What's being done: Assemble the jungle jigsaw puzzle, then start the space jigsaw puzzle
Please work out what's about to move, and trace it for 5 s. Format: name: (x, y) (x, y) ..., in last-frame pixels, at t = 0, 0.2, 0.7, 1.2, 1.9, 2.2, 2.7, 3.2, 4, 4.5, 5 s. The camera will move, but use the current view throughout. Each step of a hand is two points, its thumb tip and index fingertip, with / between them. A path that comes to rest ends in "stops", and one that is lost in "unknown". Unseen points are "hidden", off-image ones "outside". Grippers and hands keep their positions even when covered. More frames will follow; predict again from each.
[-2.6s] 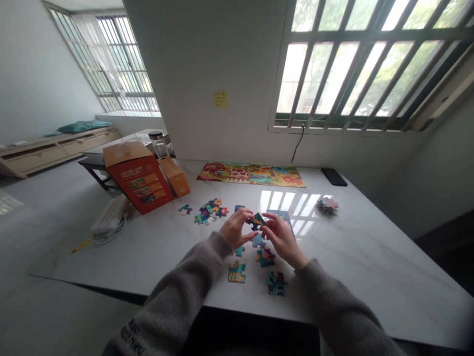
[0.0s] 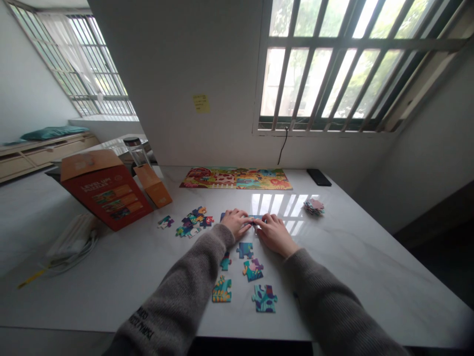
blue and teal puzzle piece: (245, 249) (245, 249) (245, 250) (238, 226) (240, 219) (246, 219) (247, 220) (242, 220) stops
left hand: (251, 226)/(253, 222) (251, 230)/(253, 225) (240, 259)/(242, 238) (235, 235)/(235, 224) (238, 224)/(241, 218) (240, 223)/(243, 223) (244, 224)/(248, 224) (219, 224)/(222, 215) (217, 232)/(223, 222) (201, 223)/(202, 210) (198, 228)/(199, 220)
right hand: (259, 230)/(253, 221) (259, 231)/(255, 221) (260, 230)/(256, 221) (259, 231)/(256, 221) (260, 231)/(256, 221) (269, 223)/(262, 218) (270, 229)/(263, 224) stops

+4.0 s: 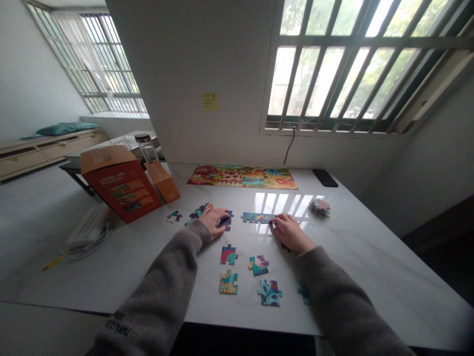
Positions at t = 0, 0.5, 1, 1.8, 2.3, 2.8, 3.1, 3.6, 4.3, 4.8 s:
red and navy puzzle piece: hidden (209, 216) (204, 218) (243, 231) (250, 230) (249, 228) (244, 232) (241, 234) (243, 237) (242, 244)
red and teal puzzle piece: (228, 255) (228, 255) (228, 255) (228, 255) (228, 255) (228, 255) (228, 255) (228, 255) (228, 256) (204, 258)
left hand: (224, 228)/(229, 218) (208, 218)/(209, 206) (205, 224)/(206, 215) (245, 228)/(240, 223) (247, 229)/(244, 221) (246, 229)/(246, 219) (244, 227)/(243, 223) (243, 224)/(242, 223) (227, 266)/(232, 252) (201, 266)/(208, 255)
right hand: (274, 227)/(269, 223) (273, 228)/(269, 223) (273, 228)/(269, 223) (261, 228)/(255, 219) (255, 226)/(257, 227) (254, 228)/(259, 232) (252, 234)/(253, 223) (248, 244)/(242, 232) (247, 246)/(243, 238) (247, 252)/(242, 244)

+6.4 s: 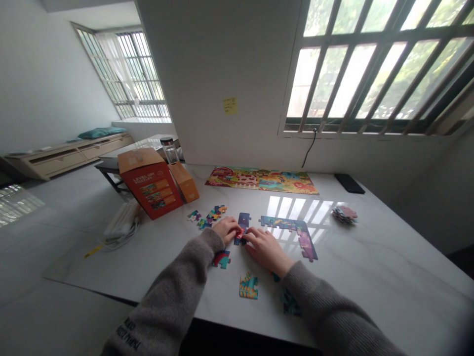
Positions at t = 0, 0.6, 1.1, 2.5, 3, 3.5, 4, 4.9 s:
red and teal puzzle piece: (221, 259) (221, 259) (221, 258) (240, 252) stops
yellow and teal corner puzzle piece: (249, 287) (249, 287) (249, 287) (249, 287) (249, 287) (247, 284) (243, 272) (240, 278)
left hand: (236, 231)/(241, 233) (236, 232)/(243, 232) (221, 257)/(224, 244) (233, 260)/(237, 247) (233, 258)/(238, 248) (231, 253)/(237, 248) (232, 254)/(239, 250) (233, 256)/(238, 246)
right hand: (248, 245)/(242, 238) (249, 246)/(243, 238) (251, 243)/(246, 228) (247, 257)/(241, 246) (250, 255)/(246, 247) (251, 292)/(254, 279) (249, 282)/(250, 269) (261, 295)/(253, 275)

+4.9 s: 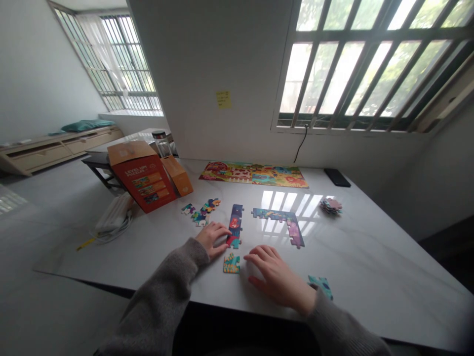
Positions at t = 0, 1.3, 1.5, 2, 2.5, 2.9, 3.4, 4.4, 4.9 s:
orange and navy puzzle piece: (213, 204) (213, 204) (213, 204) (213, 204) (215, 203) (244, 217) (255, 228) stops
left hand: (226, 245)/(231, 236) (220, 278)/(221, 269) (223, 278)/(223, 273) (212, 206)/(213, 203) (214, 207)/(216, 204) (239, 223)/(242, 218) (250, 231)/(261, 222) (250, 221)/(251, 215) (238, 213)/(241, 208)
right hand: (251, 278)/(244, 260) (264, 273)/(256, 262) (264, 273)/(256, 262) (265, 272)/(256, 262) (265, 273)/(256, 261) (264, 270)/(257, 258) (259, 222)/(256, 217) (264, 226)/(262, 215) (260, 232)/(255, 219)

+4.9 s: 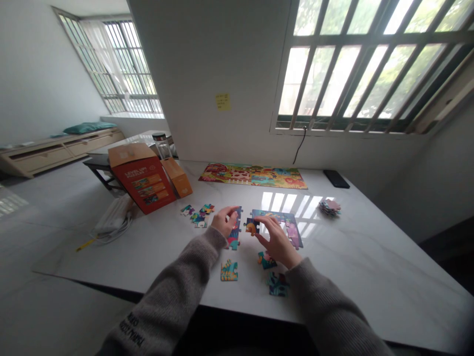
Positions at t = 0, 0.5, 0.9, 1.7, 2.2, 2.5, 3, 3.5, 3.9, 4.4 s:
orange and navy puzzle piece: (252, 226) (253, 228) (254, 232) (255, 234) (244, 212) (245, 214) (247, 213) (255, 214) stops
left hand: (236, 214)/(240, 209) (231, 222)/(236, 217) (233, 223)/(237, 217) (252, 239)/(256, 233) (241, 216)/(247, 211) (243, 217)/(249, 214) (244, 217)/(249, 216) (252, 217)/(259, 218) (243, 209)/(249, 206) (236, 210)/(238, 201)
right hand: (258, 233)/(253, 220) (259, 232)/(254, 222) (261, 236)/(258, 225) (271, 230)/(266, 227) (269, 231)/(265, 225) (269, 231)/(265, 225) (270, 231)/(265, 225) (287, 230)/(282, 219) stops

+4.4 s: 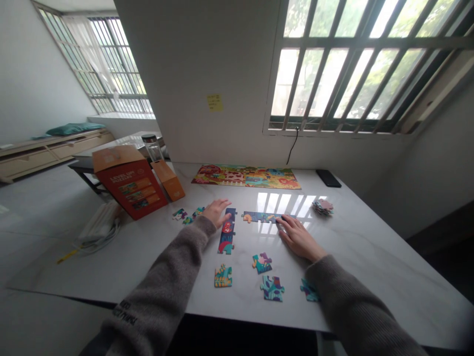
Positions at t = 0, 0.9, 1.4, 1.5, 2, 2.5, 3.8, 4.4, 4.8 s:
teal puzzle piece with orange stripes: hidden hidden (201, 213) (201, 214) (235, 216) (252, 230) (244, 285) stops
dark navy puzzle piece: hidden hidden hidden hidden (199, 213) (199, 213) (199, 213) (200, 211) (213, 207)
left hand: (229, 213)/(232, 203) (231, 223)/(231, 212) (204, 216)/(198, 211) (203, 216)/(199, 211) (229, 224)/(231, 217) (243, 237)/(251, 231) (244, 238)/(246, 238) (204, 215)/(200, 207) (216, 210)/(212, 202)
right hand: (281, 231)/(276, 220) (281, 231)/(276, 220) (281, 231)/(277, 220) (281, 231)/(276, 220) (281, 225)/(277, 217) (251, 229)/(248, 221) (269, 222)/(266, 222) (266, 228)/(262, 227) (264, 228)/(260, 225)

